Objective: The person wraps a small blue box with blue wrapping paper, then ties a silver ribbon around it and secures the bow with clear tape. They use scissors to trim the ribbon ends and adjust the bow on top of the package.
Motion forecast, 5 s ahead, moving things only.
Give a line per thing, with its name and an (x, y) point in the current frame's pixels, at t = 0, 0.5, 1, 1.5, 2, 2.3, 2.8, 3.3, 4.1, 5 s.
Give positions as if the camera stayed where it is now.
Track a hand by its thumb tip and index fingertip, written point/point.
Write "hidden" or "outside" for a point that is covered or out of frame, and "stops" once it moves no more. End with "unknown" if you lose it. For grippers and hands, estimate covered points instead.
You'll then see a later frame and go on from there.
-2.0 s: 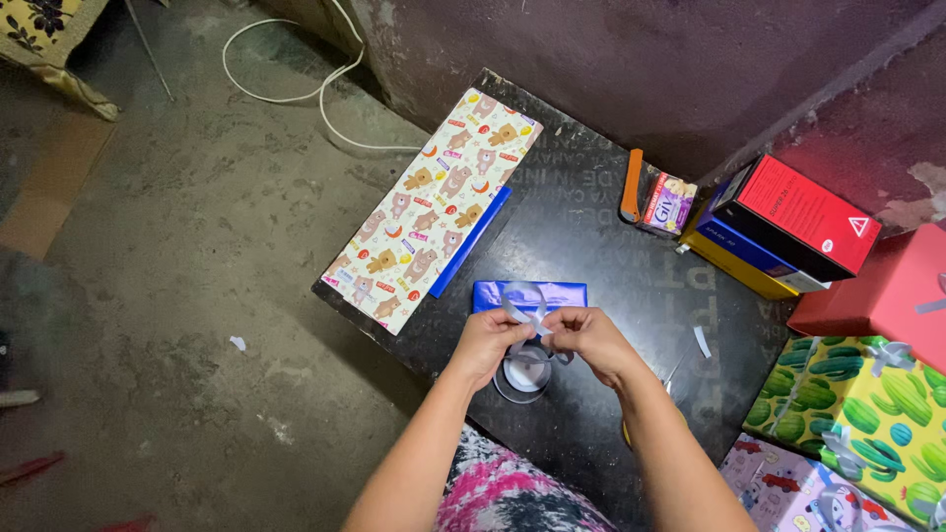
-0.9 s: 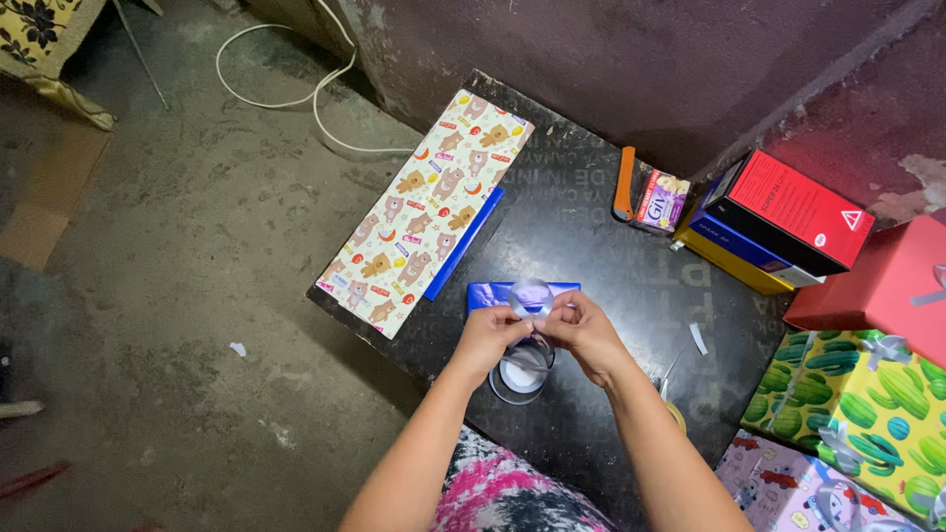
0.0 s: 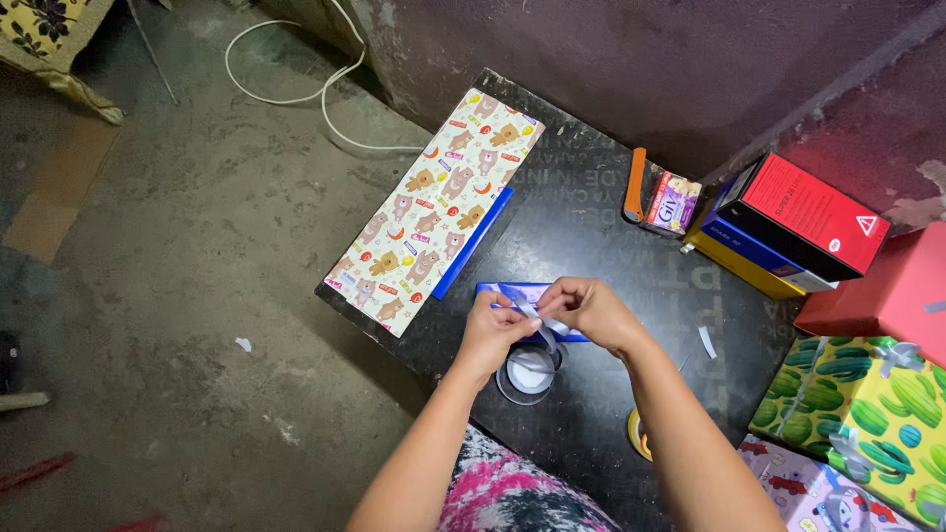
silver ribbon: (535, 315) (532, 315) (537, 316) (535, 310) (533, 300) (531, 305) (530, 299) stops
left hand: (535, 322)/(512, 304) (538, 323)/(509, 306) (534, 322)/(517, 308) (535, 321)/(518, 298) (530, 310)/(512, 293) (528, 312)/(507, 296) (523, 302)/(499, 293) (504, 306)/(484, 301) (511, 329)/(523, 300) (504, 326)/(522, 300)
right hand: (549, 316)/(544, 310) (545, 326)/(544, 310) (548, 322)/(545, 306) (550, 316)/(548, 302) (547, 305)/(547, 289) (538, 311)/(548, 294) (533, 301)/(545, 294) (531, 303)/(544, 285) (528, 306)/(560, 262) (529, 288)/(533, 282)

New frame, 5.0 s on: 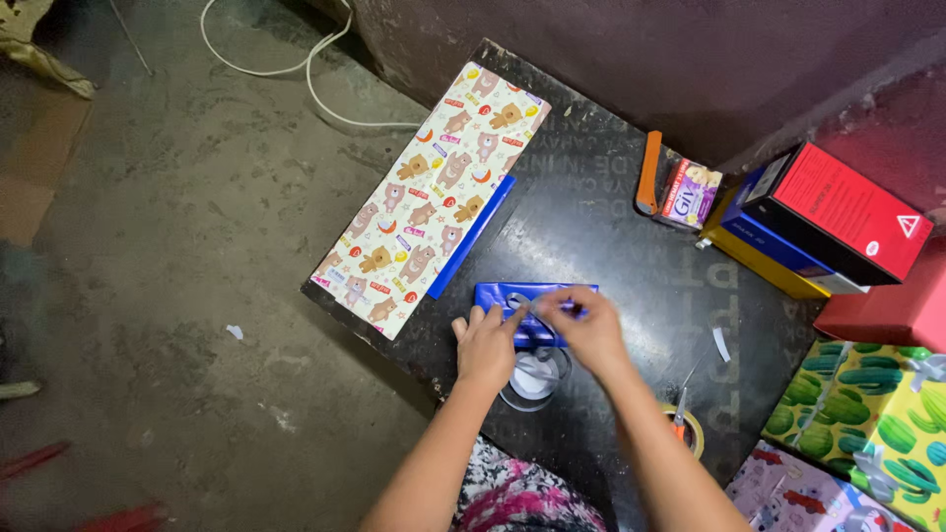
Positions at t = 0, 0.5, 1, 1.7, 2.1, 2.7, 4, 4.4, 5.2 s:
right hand: (533, 302)/(538, 295) (592, 381)/(604, 355) (598, 364)/(631, 336) (532, 319)/(564, 304) (560, 338)/(554, 324) (549, 336)/(547, 322) (552, 331)/(547, 312) (561, 340)/(550, 324) (558, 324)/(567, 327)

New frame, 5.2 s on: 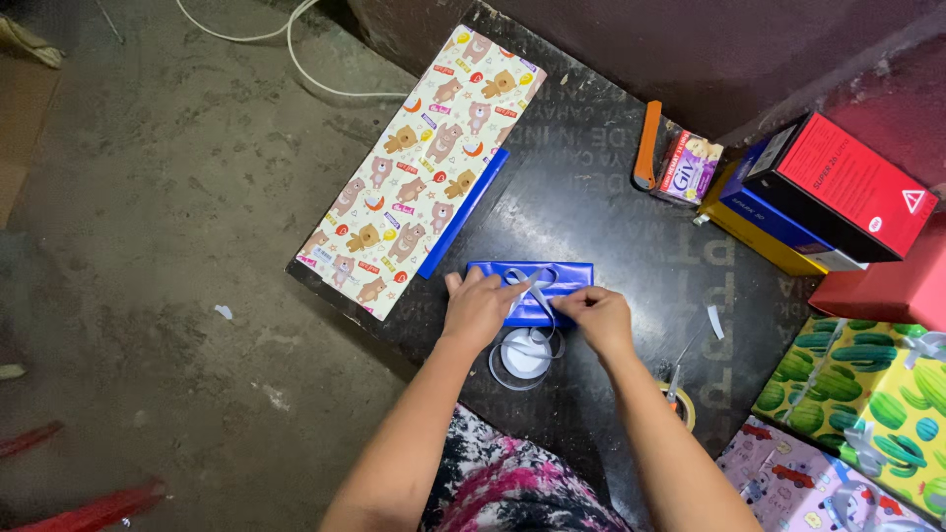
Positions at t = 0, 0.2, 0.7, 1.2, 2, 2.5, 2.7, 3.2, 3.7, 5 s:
silver ribbon: (532, 284) (531, 283) (530, 284) (532, 282) (528, 286) (528, 288) (528, 288) (522, 280) (503, 282) (519, 316)
left hand: (510, 300)/(532, 282) (509, 299)/(532, 281) (512, 298)/(532, 281) (506, 296)/(534, 277) (502, 297)/(524, 282) (501, 296)/(520, 285) (500, 295)/(518, 285) (500, 294)/(518, 279) (483, 303)/(492, 283) (520, 325)/(514, 322)
right hand: (556, 303)/(565, 305) (545, 314)/(559, 313) (546, 314)/(557, 318) (548, 313)/(562, 303) (547, 312)/(559, 307) (552, 316)/(566, 308) (553, 318)/(565, 309) (552, 308)/(559, 295) (532, 297)/(538, 282) (529, 325)/(528, 296)

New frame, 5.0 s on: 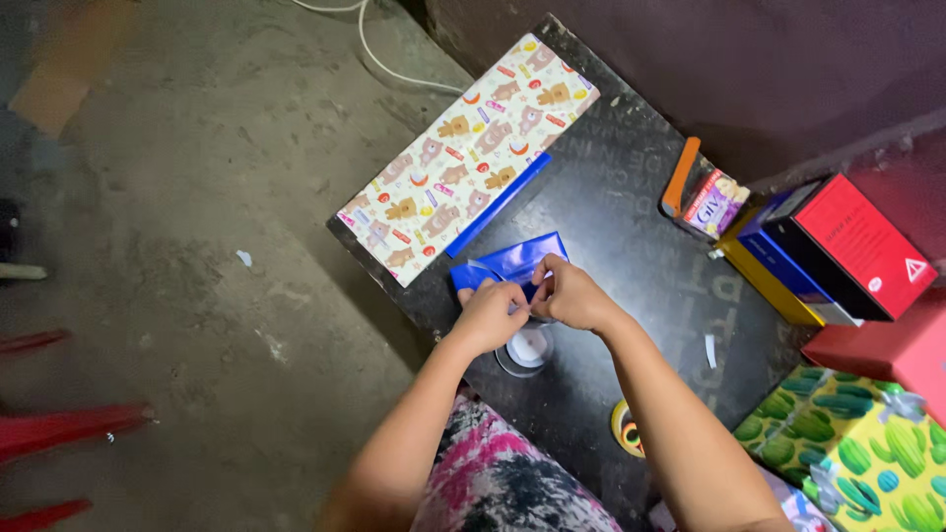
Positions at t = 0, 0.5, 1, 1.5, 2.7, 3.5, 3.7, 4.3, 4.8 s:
silver ribbon: (528, 303) (543, 312) (586, 334) (652, 402) (569, 300) (431, 269) (431, 268) (441, 264) (444, 265)
orange-handled scissors: (631, 433) (631, 433) (631, 433) (631, 433) (617, 328) (482, 308) (479, 301) (485, 291) (485, 291)
left hand: (526, 312)/(521, 309) (539, 325)/(533, 323) (583, 346)/(579, 341) (653, 410)/(647, 407) (560, 308)/(560, 313) (424, 270)/(419, 273) (423, 270)/(418, 275) (438, 266)/(435, 271) (440, 268)/(437, 273)
right hand: (536, 312)/(539, 285) (551, 322)/(552, 294) (599, 350)/(598, 321) (667, 417)/(678, 408) (627, 360)/(625, 359) (472, 338)/(466, 344) (466, 325)/(462, 334) (471, 310)/(469, 321) (470, 313)/(474, 323)

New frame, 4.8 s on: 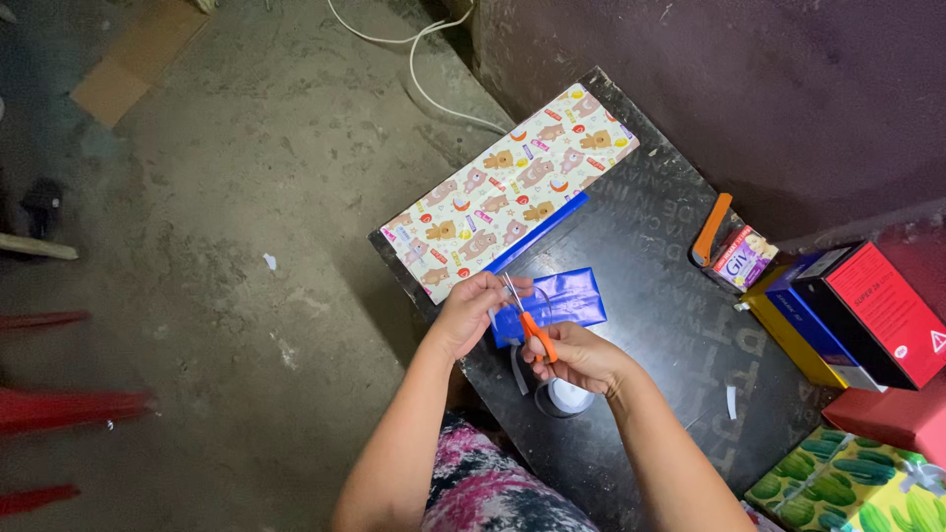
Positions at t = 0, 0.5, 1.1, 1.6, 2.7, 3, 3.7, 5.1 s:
silver ribbon: (506, 291) (508, 298) (510, 310) (519, 315) (542, 315) (541, 314) (551, 360) (551, 360)
orange-handled scissors: (528, 322) (526, 322) (528, 323) (535, 329) (603, 308) (597, 317) (652, 376) (620, 293)
roll of clear yellowish tape: (693, 461) (693, 461) (693, 461) (693, 461) (693, 461) (693, 461) (693, 461) (567, 337)
left hand: (504, 293)/(502, 298) (505, 294)/(504, 297) (507, 291)/(509, 297) (510, 295)/(512, 300) (547, 287)/(549, 286) (542, 293)/(543, 286) (616, 385)/(615, 378) (540, 319)/(551, 319)
right hand: (529, 340)/(529, 351) (530, 340)/(527, 352) (531, 344)/(532, 354) (537, 352)/(543, 362) (591, 321)/(605, 333) (593, 329)/(600, 338) (647, 393)/(658, 404) (606, 314)/(611, 324)

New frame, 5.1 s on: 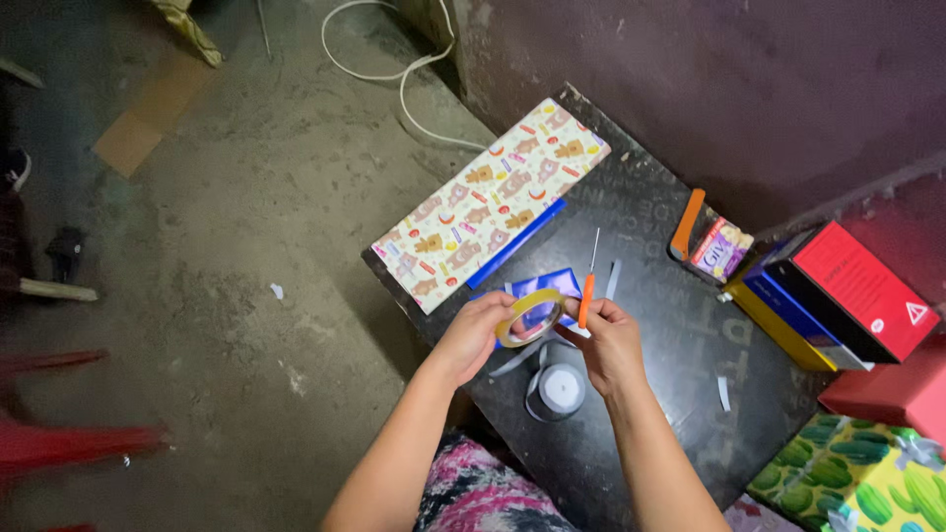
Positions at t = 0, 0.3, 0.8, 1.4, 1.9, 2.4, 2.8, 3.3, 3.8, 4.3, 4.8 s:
orange-handled scissors: (588, 285) (561, 266) (538, 266) (522, 278) (546, 264) (548, 273) (539, 281) (539, 301) (529, 319) stops
roll of clear yellowish tape: (529, 318) (501, 296) (485, 299) (503, 308) (507, 292) (489, 298) (482, 289) (491, 291) (478, 295) (475, 294) (489, 292)
left hand: (511, 309)/(522, 310) (484, 296)/(486, 302) (480, 288)/(469, 297) (497, 308)/(496, 312) (502, 298)/(502, 305) (500, 306)/(494, 297) (493, 304)/(490, 298) (500, 315)/(500, 307) (496, 317)/(495, 310) (503, 319)/(498, 306) (507, 311)/(505, 301)
right hand: (575, 304)/(580, 313) (550, 289)/(556, 286) (537, 296)/(537, 286) (525, 303)/(536, 298) (532, 286)/(533, 275) (536, 296)/(540, 287) (526, 305)/(542, 314) (535, 325)/(550, 320) (513, 308)/(518, 285) (518, 297)/(527, 283) (530, 292)/(541, 283)

